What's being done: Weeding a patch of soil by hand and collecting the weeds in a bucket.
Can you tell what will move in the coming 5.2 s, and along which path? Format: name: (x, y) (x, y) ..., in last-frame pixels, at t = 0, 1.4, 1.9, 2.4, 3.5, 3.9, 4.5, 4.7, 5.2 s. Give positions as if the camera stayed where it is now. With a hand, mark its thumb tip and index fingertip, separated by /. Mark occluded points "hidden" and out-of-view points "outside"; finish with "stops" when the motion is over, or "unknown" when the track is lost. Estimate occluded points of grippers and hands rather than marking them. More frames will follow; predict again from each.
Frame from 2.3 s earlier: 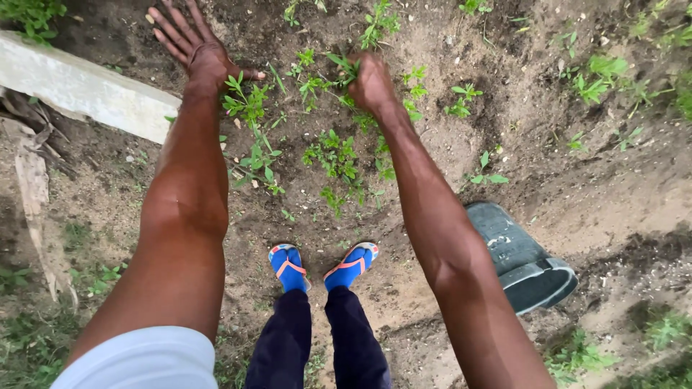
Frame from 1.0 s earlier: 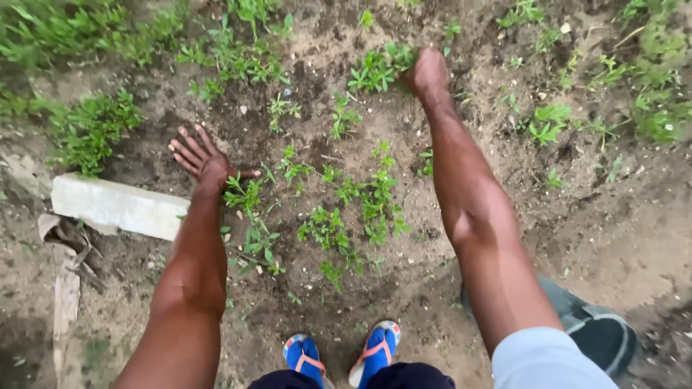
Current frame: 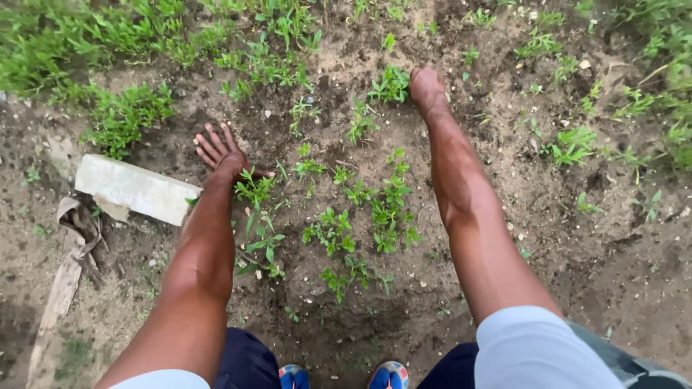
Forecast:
bunch of green weeds: (400, 82) (436, 16) (323, 83) (303, 173) (307, 108) (299, 121) hidden hidden hidden
left hand: (272, 176)/(218, 123) (269, 159)/(216, 113) (268, 164)/(219, 122) (253, 154)/(226, 121) (256, 161)/(231, 115) (259, 159)/(230, 114) (256, 162)/(241, 124) (253, 159)/(240, 125) (247, 159)/(235, 126)
right hand: (416, 73)/(415, 78) (425, 32)/(421, 29) (326, 100)/(324, 98) (307, 158)/(308, 163) (302, 119)/(304, 114) (311, 129)/(292, 119) (290, 143)/(286, 137) (285, 148)/(286, 147) (293, 158)/(292, 149)

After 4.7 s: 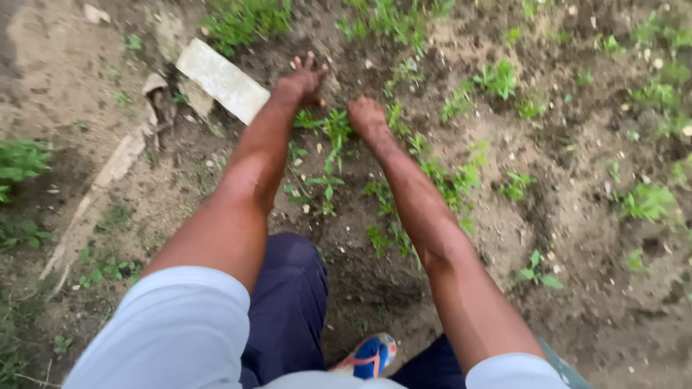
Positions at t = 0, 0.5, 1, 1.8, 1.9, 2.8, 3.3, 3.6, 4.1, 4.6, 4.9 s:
bunch of green weeds: hidden hidden (373, 75) (316, 99) (315, 100) (320, 103) (307, 100) (296, 112) (297, 118) (279, 142) (283, 144)
left hand: (323, 105)/(326, 63) (320, 103)/(323, 62) (320, 96)/(324, 59) (308, 91)/(328, 62) (308, 86)/(330, 61) (316, 85)/(325, 56) (307, 84)/(321, 57) (313, 85)/(322, 58) (320, 94)/(323, 63) (318, 89)/(318, 59) (314, 88)/(313, 56)
right hand: (354, 109)/(354, 108) (359, 124)/(361, 114) (366, 94)/(361, 78) (327, 103)/(325, 93) (327, 108)/(321, 96) (331, 110)/(335, 107) (312, 103)/(302, 99) (299, 134)/(293, 135) (291, 153)/(287, 142) (297, 144)/(287, 135) (303, 141)/(295, 139)

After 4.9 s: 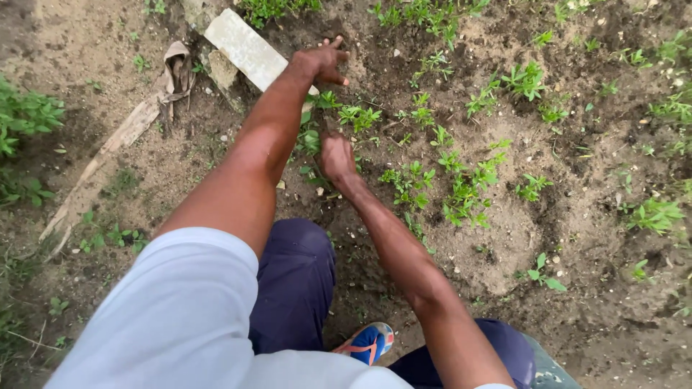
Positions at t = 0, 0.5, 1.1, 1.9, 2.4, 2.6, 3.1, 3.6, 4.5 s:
bunch of green weeds: (310, 140) (310, 137) (302, 150) (345, 138) (538, 76) (525, 94) (448, 137) (427, 140) (435, 139)
right hand: (331, 139)/(323, 136) (328, 137)/(316, 125) (315, 140)/(311, 140) (365, 151)/(357, 139) (524, 85)/(522, 79) (524, 107)/(520, 92) (456, 144)/(453, 131) (421, 150)/(433, 158) (434, 149)/(433, 147)

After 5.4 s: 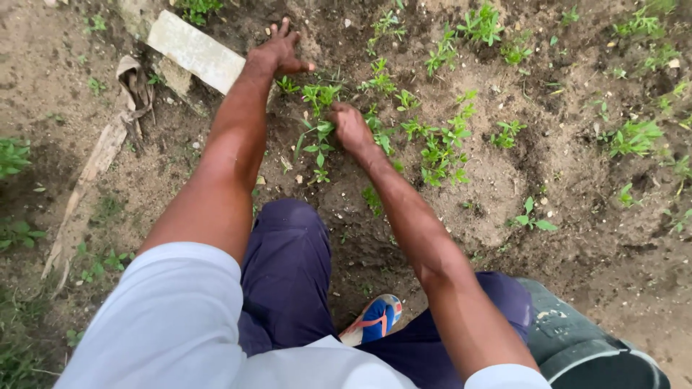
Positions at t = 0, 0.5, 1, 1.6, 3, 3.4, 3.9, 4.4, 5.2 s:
bunch of green weeds: (325, 129) (323, 122) (328, 123) (322, 132) (318, 168) (383, 38) (323, 62) (308, 87) (348, 24)
left hand: (314, 70)/(297, 32) (313, 72)/(297, 34) (310, 74)/(294, 37) (309, 66)/(291, 28) (308, 69)/(291, 32) (308, 65)/(291, 28) (296, 54)/(296, 34) (286, 58)/(299, 37) (298, 53)/(295, 33)
right hand: (341, 119)/(324, 114) (340, 111)/(335, 115) (343, 109)/(340, 124) (327, 134)/(321, 130) (337, 158)/(317, 153) (378, 66)/(367, 60) (333, 65)/(341, 56) (323, 77)/(323, 78) (355, 23)/(349, 30)

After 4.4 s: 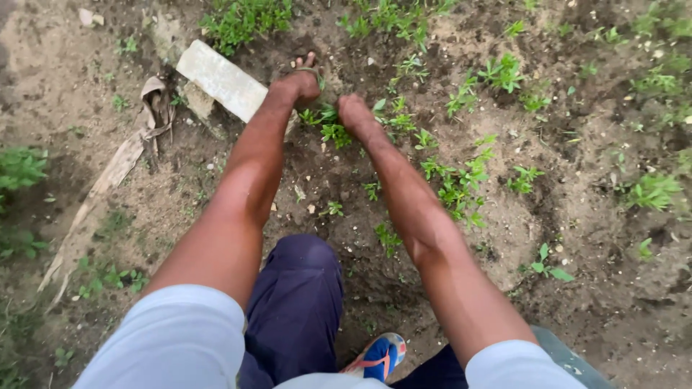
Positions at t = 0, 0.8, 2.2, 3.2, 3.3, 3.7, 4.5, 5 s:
bunch of green weeds: (329, 113) (376, 60) (366, 87) (588, 93) (623, 148) outside hidden hidden
left hand: (312, 86)/(326, 67) (324, 83)/(322, 64) (323, 86)/(319, 62) (319, 78)/(315, 37) (314, 78)/(307, 32) (300, 91)/(289, 34) (330, 87)/(326, 30) (334, 74)/(324, 12)
right hand: (345, 105)/(344, 105) (382, 60)/(376, 65) (375, 91)/(385, 88) (564, 105)/(559, 97) (599, 149)/(596, 141) outside outside (515, 286)/(528, 281)

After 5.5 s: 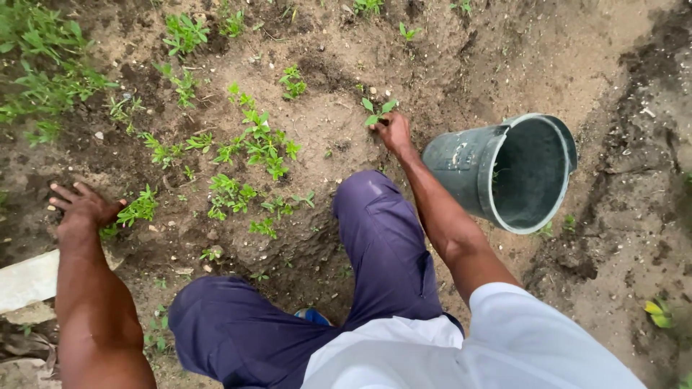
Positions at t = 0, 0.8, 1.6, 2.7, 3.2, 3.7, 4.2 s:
broad-leaved weed seedling: (377, 111) (385, 109) (364, 92) (360, 68) (276, 33) (247, 35) (253, 34)
left hand: (127, 197)/(74, 181) (127, 193)/(75, 177) (133, 198)/(83, 181) (142, 194)/(105, 192) (171, 159)/(160, 170) (162, 167)/(159, 172) (182, 180)/(176, 176)
right hand: (374, 123)/(374, 120) (379, 118)/(377, 117) (366, 101)/(370, 97) (353, 83)/(352, 81) (276, 51)/(280, 55) (262, 35)/(261, 32) (269, 34)/(267, 40)

